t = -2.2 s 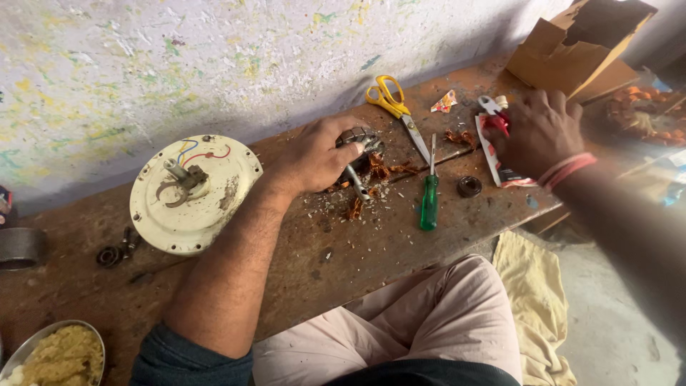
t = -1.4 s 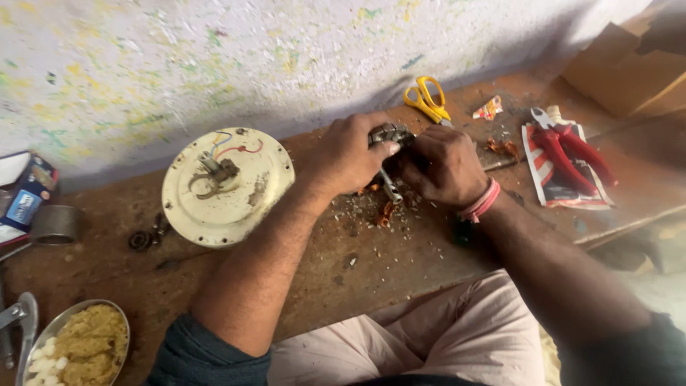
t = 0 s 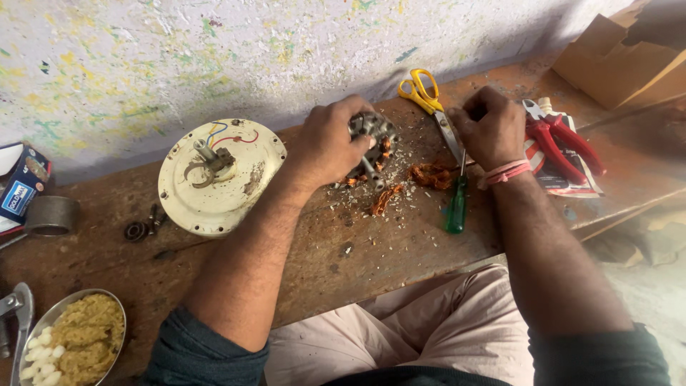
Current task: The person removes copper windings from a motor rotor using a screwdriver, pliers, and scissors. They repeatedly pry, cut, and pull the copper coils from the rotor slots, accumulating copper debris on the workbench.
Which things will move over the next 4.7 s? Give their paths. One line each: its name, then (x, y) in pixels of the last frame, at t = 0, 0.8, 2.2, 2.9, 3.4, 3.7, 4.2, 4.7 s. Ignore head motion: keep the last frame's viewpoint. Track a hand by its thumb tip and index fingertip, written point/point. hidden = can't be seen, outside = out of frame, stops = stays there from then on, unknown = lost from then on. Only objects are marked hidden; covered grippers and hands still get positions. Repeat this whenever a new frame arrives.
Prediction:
metal motor rotor with shaft: (371, 142) (378, 139) (377, 130) (382, 130) (388, 134) stops
yellow-handled scissors: (437, 112) (455, 103) (477, 153) (447, 172) (455, 168) (491, 124) (440, 183) (481, 120)
left hand: (372, 139)/(374, 118) (373, 140)/(384, 112) (372, 127)/(365, 108) (378, 132)/(376, 108) (379, 133)/(378, 111) (385, 131)/(382, 105) (380, 127)/(379, 109) (386, 131)/(381, 103)
right hand: (452, 113)/(468, 113) (458, 123)/(462, 115) (429, 133)/(424, 128) (412, 144)/(403, 136) (418, 150)/(406, 134) (436, 126)/(425, 122) (416, 163)/(409, 144) (435, 120)/(424, 121)

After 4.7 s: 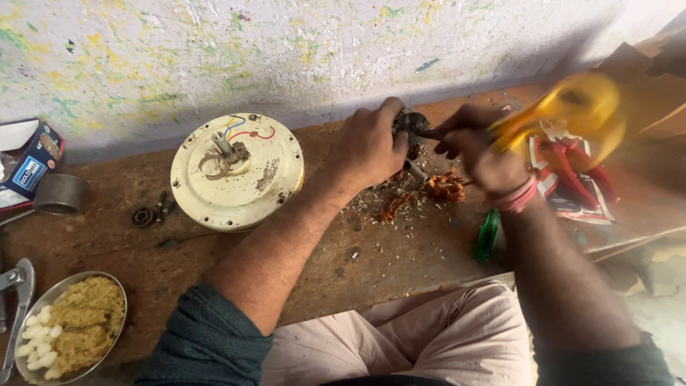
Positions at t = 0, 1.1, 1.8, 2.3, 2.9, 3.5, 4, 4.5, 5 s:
metal motor rotor with shaft: (411, 136) (409, 135) (418, 145) (403, 138) (399, 136) (397, 135) (396, 134) (403, 134) (404, 134)
yellow-handled scissors: (505, 134) (526, 139) (535, 104) (546, 127) (500, 168) (499, 166) (493, 166) (463, 195) (457, 194)
left hand: (406, 137)/(404, 110) (405, 139)/(404, 117) (416, 145)/(419, 129) (396, 145)/(406, 110) (399, 144)/(405, 98) stops
right hand: (458, 130)/(446, 131) (474, 134)/(459, 134) (488, 116)/(472, 121) (482, 127)/(481, 124) (444, 145)/(445, 137) (445, 137)/(447, 133) (439, 137)/(440, 136) (418, 156)/(424, 149) (424, 157)/(424, 146)

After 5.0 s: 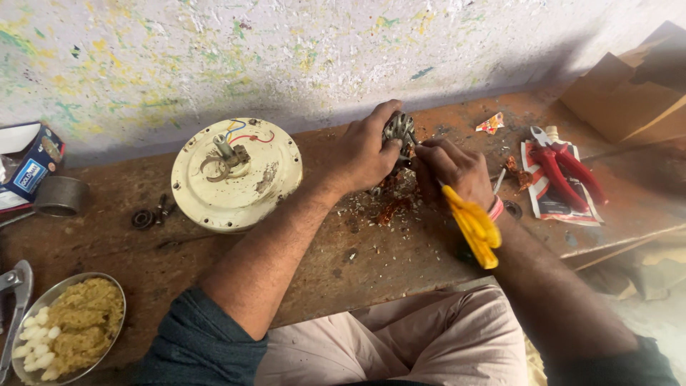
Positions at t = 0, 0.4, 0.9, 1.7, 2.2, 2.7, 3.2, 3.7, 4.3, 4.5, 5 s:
metal motor rotor with shaft: (399, 138) (403, 137) (402, 138) (412, 140) (407, 138) (411, 149) (407, 147) (401, 150) (405, 154) stops
yellow-handled scissors: (450, 194) (463, 182) (513, 165) (506, 143) (551, 135) (478, 127) (469, 136) stops
green-handled screwdriver: (486, 223) (486, 223) (486, 223) (486, 223) (486, 223) (486, 223) (473, 257) (445, 322) (418, 236) (403, 246) (456, 223)
left hand: (397, 142)/(396, 102) (397, 146)/(404, 111) (401, 143)/(407, 99) (405, 155)/(415, 115) (399, 148)/(407, 115) (407, 152)/(425, 118) (404, 158)/(411, 116) (399, 153)/(406, 134) (403, 155)/(412, 121) (402, 153)/(410, 122) (403, 157)/(413, 133)
right hand: (419, 161)/(419, 149) (423, 151)/(426, 150) (466, 134)/(457, 141) (445, 129)/(449, 144) (498, 111)/(478, 126) (464, 139)/(482, 120) (466, 221)/(482, 195) (496, 221)/(486, 201) (482, 182)/(480, 171) (464, 185)/(468, 171) (479, 180)/(483, 183)

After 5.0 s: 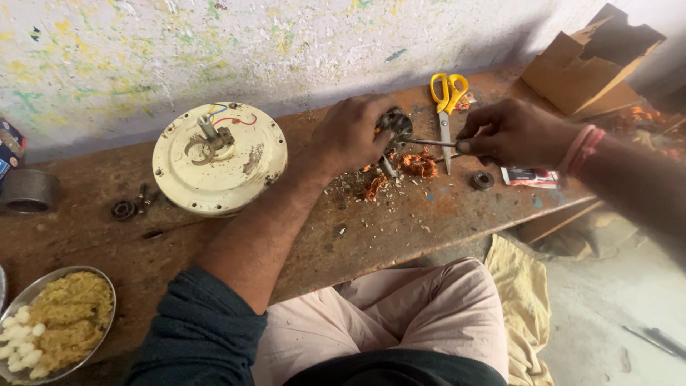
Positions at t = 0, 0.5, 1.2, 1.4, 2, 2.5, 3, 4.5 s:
metal motor rotor with shaft: (392, 132) (386, 128) (381, 129) (384, 131) (379, 133) stops
green-handled screwdriver: (457, 145) (435, 141) (453, 150) (445, 141) (454, 146) (442, 165) (440, 166) (448, 170)
left hand: (386, 133)/(394, 109) (384, 125)/(386, 110) (382, 126)/(384, 110) (382, 128)/(385, 101) (383, 125)/(382, 111) (375, 120)/(374, 106) (373, 119)/(372, 107) (379, 120)/(376, 108)
right hand: (458, 148)/(461, 151) (449, 158)/(448, 140) (453, 156)/(452, 148) (458, 152)/(455, 140) (456, 153)/(451, 150) (448, 164)/(438, 156) (444, 170)/(433, 160) (457, 170)/(446, 160)

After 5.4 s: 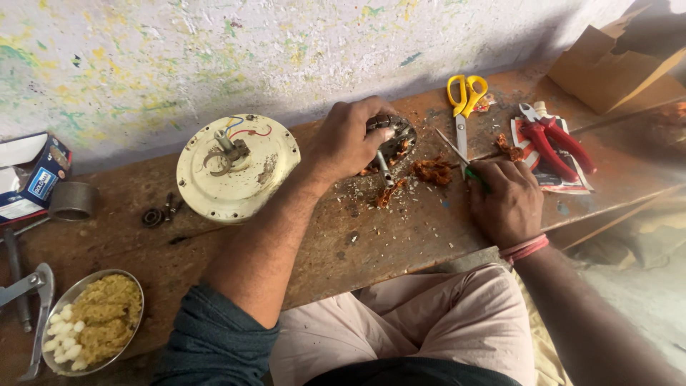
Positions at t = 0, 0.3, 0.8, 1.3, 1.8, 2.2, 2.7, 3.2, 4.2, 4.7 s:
red-handled cutting pliers: (550, 139) (550, 139) (550, 139) (550, 139) (550, 139) (550, 139) (550, 139) (550, 139) (540, 122) (541, 118)
right hand: (473, 178)/(472, 167) (469, 183)/(472, 169) (473, 180)/(474, 167) (431, 177)/(439, 150) (415, 132)/(411, 116) (417, 129)/(413, 123) (417, 130)/(415, 126) (417, 130)/(415, 126) (519, 124)/(543, 125) (536, 128)/(544, 132)

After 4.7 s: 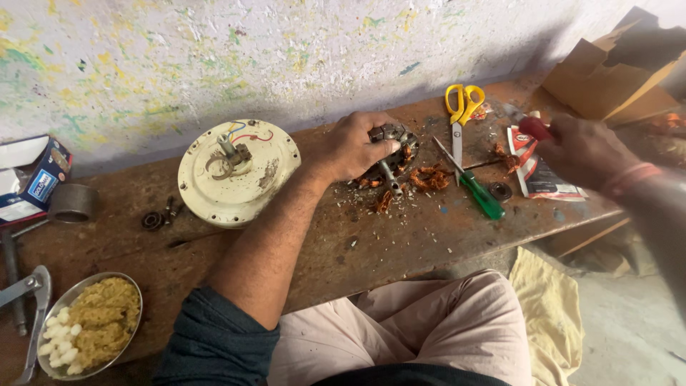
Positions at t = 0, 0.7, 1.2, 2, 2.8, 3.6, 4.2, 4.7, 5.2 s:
red-handled cutting pliers: (539, 130) (472, 158) (470, 160) (464, 165) (470, 167) (528, 139) (547, 140) stops
right hand: (534, 139)/(542, 143) (473, 184)/(467, 167) (463, 177)/(466, 172) (463, 187)/(478, 190) (472, 189)/(490, 191) (516, 159)/(530, 159) (417, 162)/(428, 158) (405, 146)/(417, 146) (407, 148)/(416, 152)

